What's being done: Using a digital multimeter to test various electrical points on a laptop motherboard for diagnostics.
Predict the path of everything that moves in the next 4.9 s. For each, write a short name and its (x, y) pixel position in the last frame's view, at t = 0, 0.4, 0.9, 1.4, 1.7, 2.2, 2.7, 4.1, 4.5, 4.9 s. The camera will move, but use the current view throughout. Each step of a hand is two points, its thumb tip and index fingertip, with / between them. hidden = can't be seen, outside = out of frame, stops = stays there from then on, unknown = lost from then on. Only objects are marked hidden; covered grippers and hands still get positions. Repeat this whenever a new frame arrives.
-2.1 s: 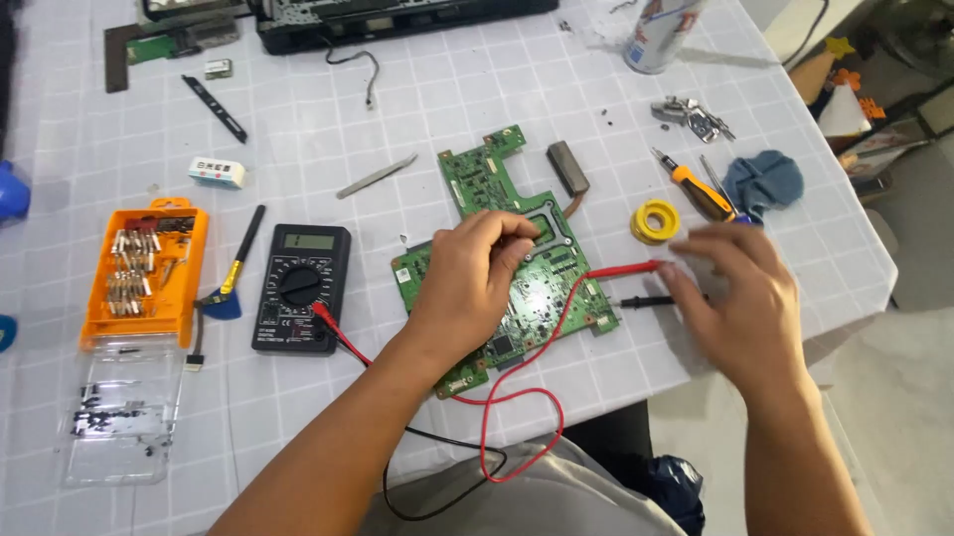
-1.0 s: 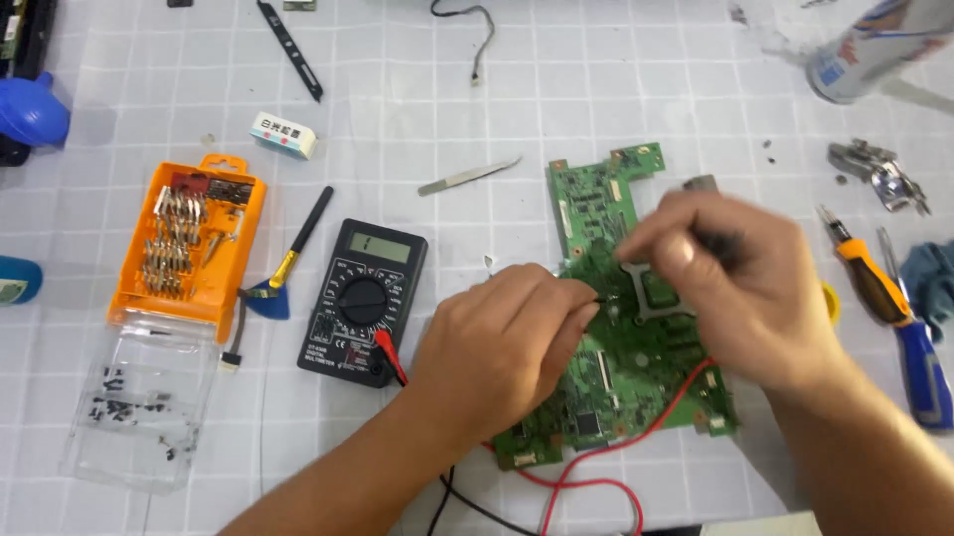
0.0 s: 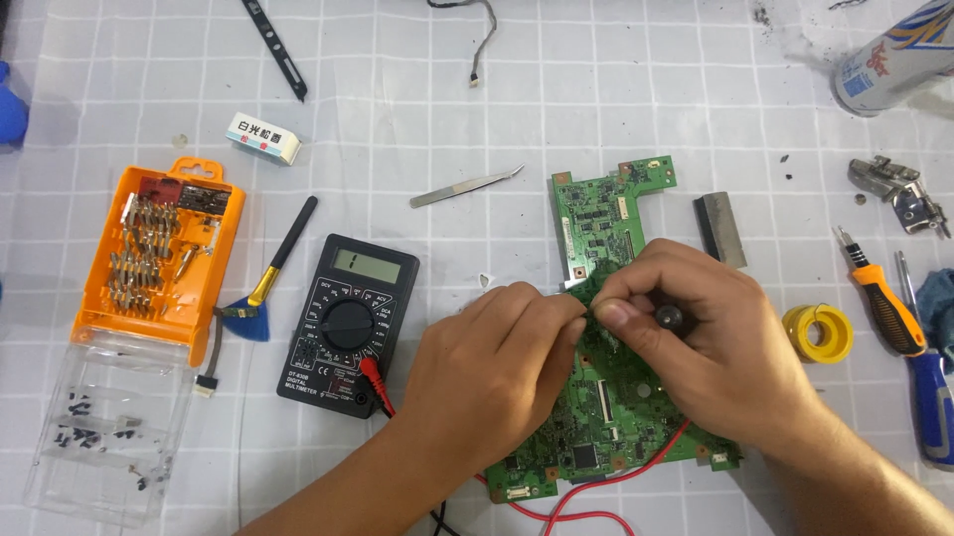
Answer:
black multimeter probe: (668, 316) (677, 302) (676, 296) (631, 268) (632, 299) (631, 302) (597, 303) (645, 310) (619, 314) (611, 317)
black multimeter lead wire: (443, 520) (439, 524) (436, 526) (428, 523) stops
left hand: (574, 320)/(567, 319) (570, 322)/(571, 312) (564, 319)/(578, 307) (541, 304)/(553, 289) (539, 311)/(553, 296) (542, 314)/(554, 293) (539, 312)/(554, 300) (550, 309)/(558, 304) (555, 312)/(561, 313) (562, 316)/(565, 318)
right hand: (608, 303)/(604, 317) (612, 302)/(605, 305) (620, 295)/(613, 302) (623, 296)/(619, 253) (601, 310)/(591, 275) (601, 316)/(586, 277) (608, 322)/(585, 270) (601, 317)/(600, 290) (606, 323)/(593, 298) (624, 323)/(599, 310)

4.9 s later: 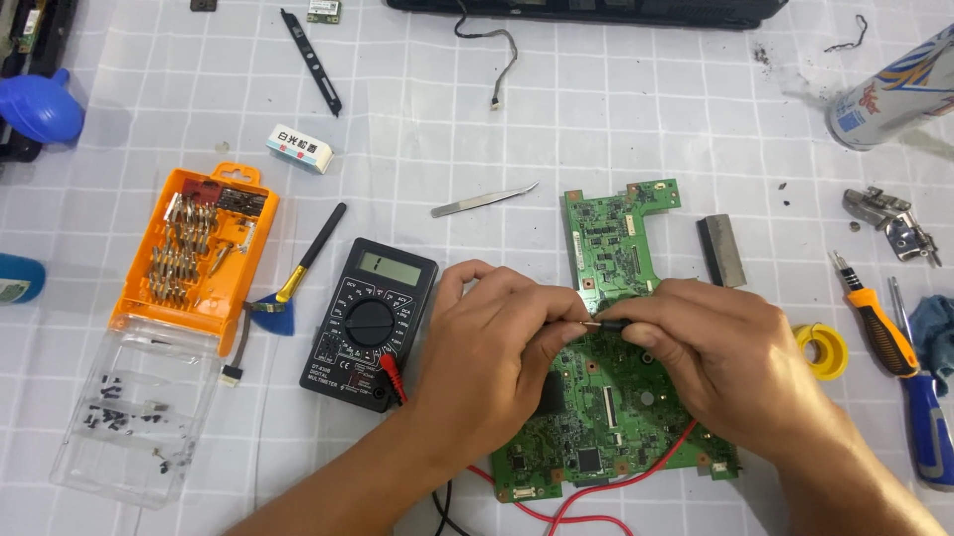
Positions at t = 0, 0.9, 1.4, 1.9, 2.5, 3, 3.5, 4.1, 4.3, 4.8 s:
black multimeter probe: (620, 325) (669, 344) (656, 334) (628, 327) (672, 339) (622, 332) (683, 327) (549, 394) (546, 390) (638, 375)
black multimeter lead wire: (444, 512) (447, 517) (443, 515) (443, 520) (445, 519) (444, 520) (442, 530) outside outside outside
left hand: (577, 318)/(578, 321) (585, 314)/(584, 322) (569, 310)/(583, 314) (582, 313)/(590, 310) (580, 318)/(578, 320) (571, 320)/(578, 345) (583, 323)/(583, 294) (566, 318)/(564, 307) (554, 311)/(567, 281) (531, 304)/(564, 294)
right hand: (633, 329)/(609, 318) (622, 353)/(662, 333) (612, 343)/(643, 327) (643, 316)/(635, 326) (614, 347)/(646, 328) (638, 328)/(642, 339) (646, 327)/(662, 308) (606, 337)/(620, 303) (561, 391)/(576, 368) (614, 315)/(593, 245)

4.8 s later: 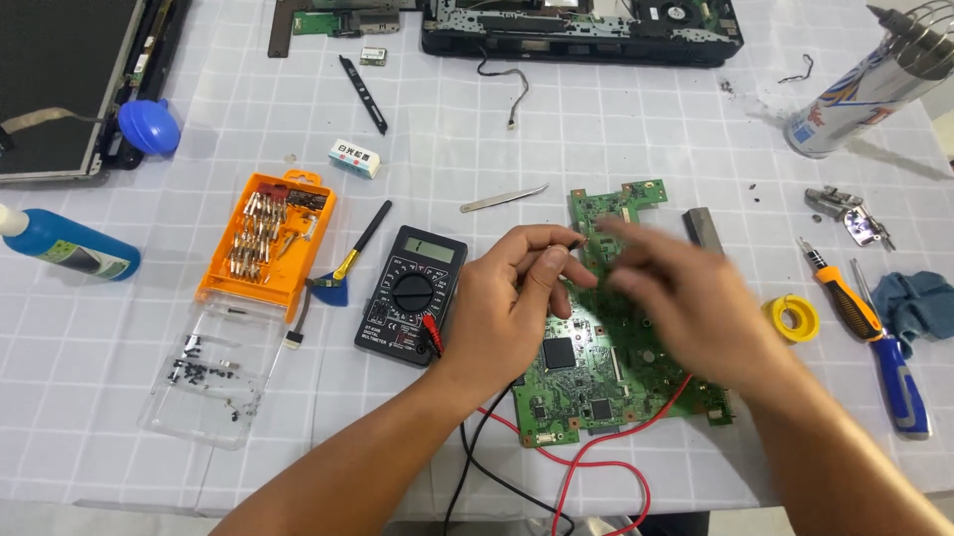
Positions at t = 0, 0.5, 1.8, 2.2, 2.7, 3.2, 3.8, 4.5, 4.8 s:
black multimeter probe: (636, 301) (721, 274) (667, 307) (666, 297) (649, 272) (652, 279) (621, 283) (623, 279) (656, 271)
black multimeter lead wire: (471, 457) (477, 456) (476, 448) (476, 447) stops
left hand: (552, 247)/(577, 242) (580, 276)/(587, 271) (576, 265)/(588, 262) (577, 266)/(585, 254) (573, 263)/(577, 260) (577, 275)/(583, 272) stops
right hand: (616, 274)/(597, 219) (705, 278)/(746, 258) (650, 310)/(677, 318) (651, 304)/(696, 295) (649, 266)/(645, 265) (642, 274)/(644, 276) (651, 272)/(643, 294) (639, 272)/(637, 282) (633, 268)/(647, 267)

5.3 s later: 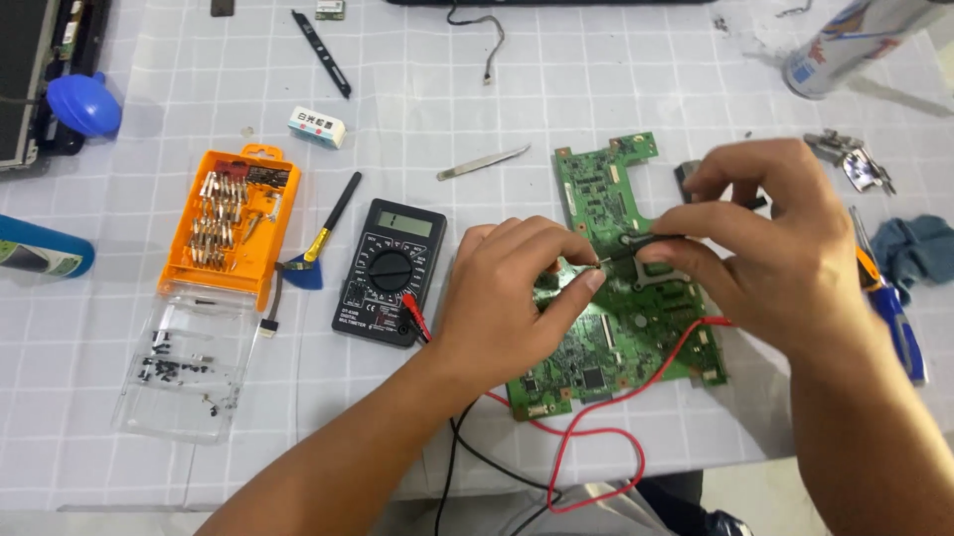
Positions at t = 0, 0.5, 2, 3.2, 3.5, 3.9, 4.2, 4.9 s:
black multimeter probe: (671, 234) hidden (591, 302) (653, 336) (666, 350) (632, 333) (660, 344) (660, 351)
red multimeter probe with lead: (718, 322) hidden (741, 308) (749, 336) (741, 339) (759, 348) (748, 345) (757, 356)
black multimeter lead wire: (456, 438) (453, 450) (475, 480) (475, 473) stops
left hand: (595, 274)/(590, 272) (607, 309)/(604, 316) (609, 318)/(580, 310) (620, 343)/(610, 350) (630, 349)/(604, 387) (632, 348)/(621, 335) (633, 350)/(625, 359) (642, 359)/(621, 365)
right hand: (643, 245)/(660, 223) (637, 306)/(678, 291) (748, 326)/(738, 312) (705, 333)/(705, 339) (704, 336)/(704, 350) (714, 341)/(715, 342) (707, 336)/(704, 344) (709, 352)/(708, 356)

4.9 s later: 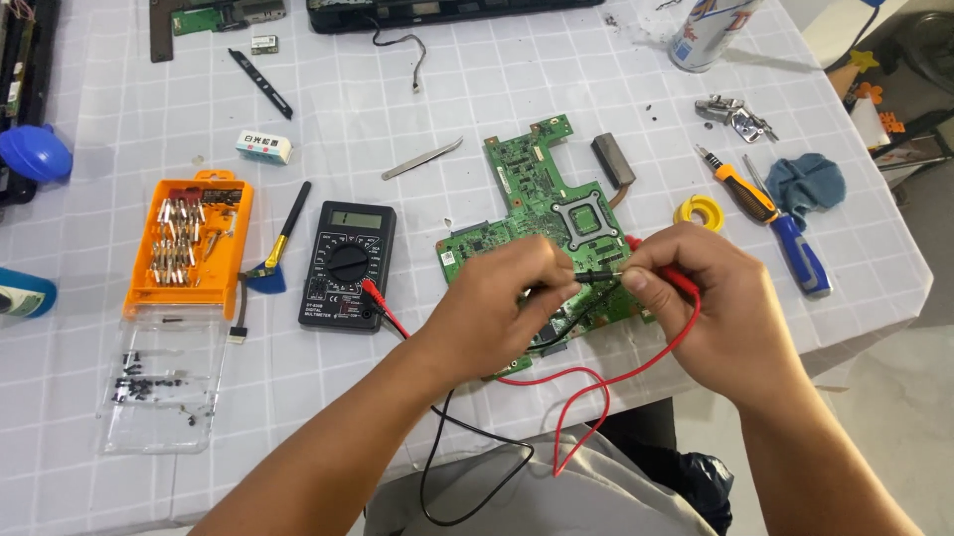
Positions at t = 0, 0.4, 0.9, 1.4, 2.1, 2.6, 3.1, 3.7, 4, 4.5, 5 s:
black multimeter probe: (584, 277) (591, 279) (590, 290) (558, 282) (555, 270) (560, 278) (551, 267) (460, 186) (473, 190) (472, 199) (475, 199)
red multimeter probe with lead: (671, 274) (674, 275) (660, 279) (674, 275) (698, 269) (692, 274) (653, 263) (633, 161) (595, 158) (573, 191) (572, 192)
black multimeter lead wire: (444, 415) (443, 418) (439, 414) (444, 419) (458, 421) (458, 417) (446, 410) (439, 387) (435, 356) (441, 346) (436, 348)
left hand: (572, 287)/(554, 295) (574, 291)/(554, 305) (567, 288)/(561, 325) (577, 283)/(554, 294) (566, 278)/(556, 267) (574, 287)/(566, 278) (575, 280)/(570, 257) (474, 194)/(441, 160) (483, 199)/(461, 159) (482, 207)/(461, 171) (487, 208)/(471, 177)
right hand: (628, 274)/(628, 278) (632, 276)/(636, 284) (624, 282)/(624, 291) (631, 278)/(634, 283) (657, 272)/(648, 235) (653, 277)/(650, 268) (621, 263)/(616, 265) (679, 101)/(641, 163) (577, 177)/(593, 154) (561, 204)/(573, 190) (560, 204)/(572, 190)

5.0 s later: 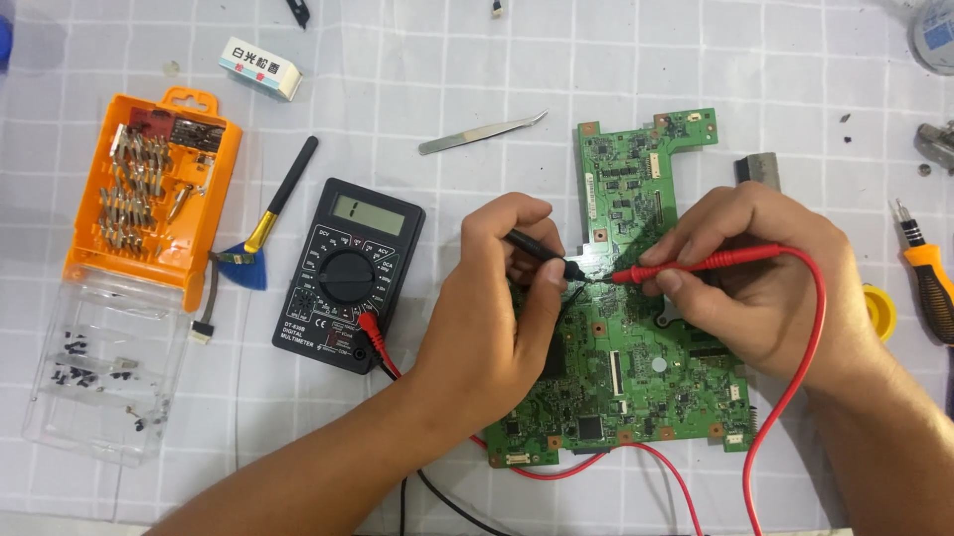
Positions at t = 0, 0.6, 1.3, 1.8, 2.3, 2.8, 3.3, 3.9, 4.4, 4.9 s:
black multimeter probe: (540, 252) (544, 255) (544, 256) (552, 261) (552, 262) (557, 266) (554, 267) (558, 270) (567, 272) (570, 272)
black multimeter lead wire: (429, 488) (427, 490) (427, 489) (425, 491) (423, 494) (423, 492) (424, 492) (426, 492) (422, 497) (412, 500)
left hand: (553, 270)/(542, 215) (557, 273)/(544, 219) (556, 277)/(545, 220) (561, 279)/(556, 227) (564, 280)/(558, 226) (567, 276)/(572, 263) (563, 283)/(562, 241) (574, 276)/(585, 258) (576, 281)/(588, 260) (578, 279)/(598, 243)
right hand: (663, 274)/(691, 263) (662, 279)/(692, 265) (662, 278)/(690, 265) (648, 292)/(678, 287) (656, 285)/(688, 276) (647, 292)/(680, 291) (657, 287)/(686, 277) stops

